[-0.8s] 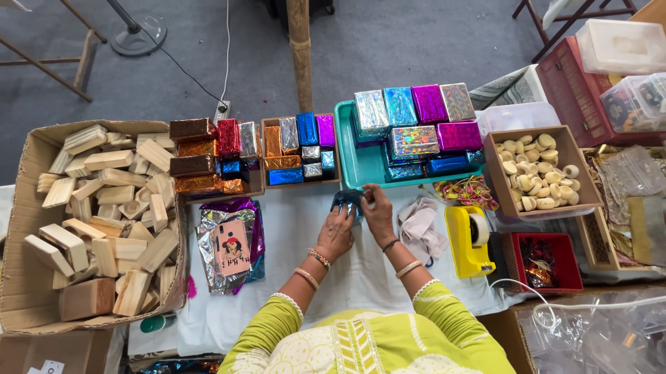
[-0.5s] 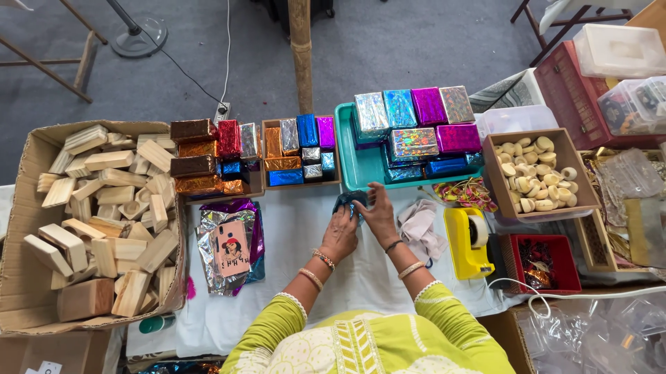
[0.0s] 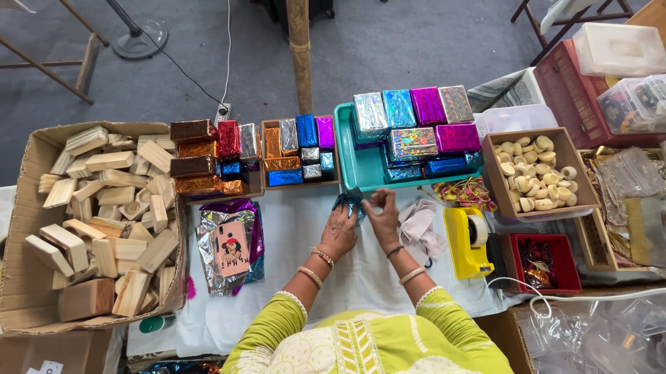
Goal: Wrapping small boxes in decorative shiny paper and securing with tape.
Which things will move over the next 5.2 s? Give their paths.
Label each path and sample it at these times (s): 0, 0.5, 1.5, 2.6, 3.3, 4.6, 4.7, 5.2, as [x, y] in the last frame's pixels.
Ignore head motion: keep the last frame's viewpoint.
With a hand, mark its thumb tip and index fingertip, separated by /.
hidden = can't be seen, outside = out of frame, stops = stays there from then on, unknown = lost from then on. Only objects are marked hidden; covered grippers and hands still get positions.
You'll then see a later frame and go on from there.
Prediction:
left hand: [351, 232]/[354, 203] [351, 233]/[353, 212] [344, 221]/[347, 197] [343, 208]/[337, 193] [341, 201]/[337, 200] [339, 207]/[329, 203] [340, 214]/[330, 207] [338, 211]/[339, 201]
right hand: [363, 202]/[378, 192] [360, 207]/[361, 195] [359, 213]/[351, 207] [351, 213]/[355, 204] [348, 211]/[350, 207] [353, 210]/[342, 201] [353, 211]/[342, 201] [352, 209]/[346, 195]

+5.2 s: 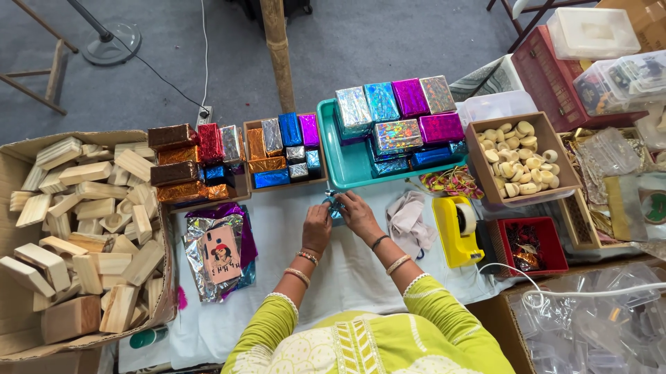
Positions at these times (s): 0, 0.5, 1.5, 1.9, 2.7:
left hand: [328, 213]/[328, 202] [333, 219]/[338, 209] [336, 223]/[340, 208] stops
right hand: [341, 209]/[335, 196] [343, 209]/[340, 194] [332, 202]/[334, 190] [349, 181]/[350, 182] [349, 202]/[351, 193]

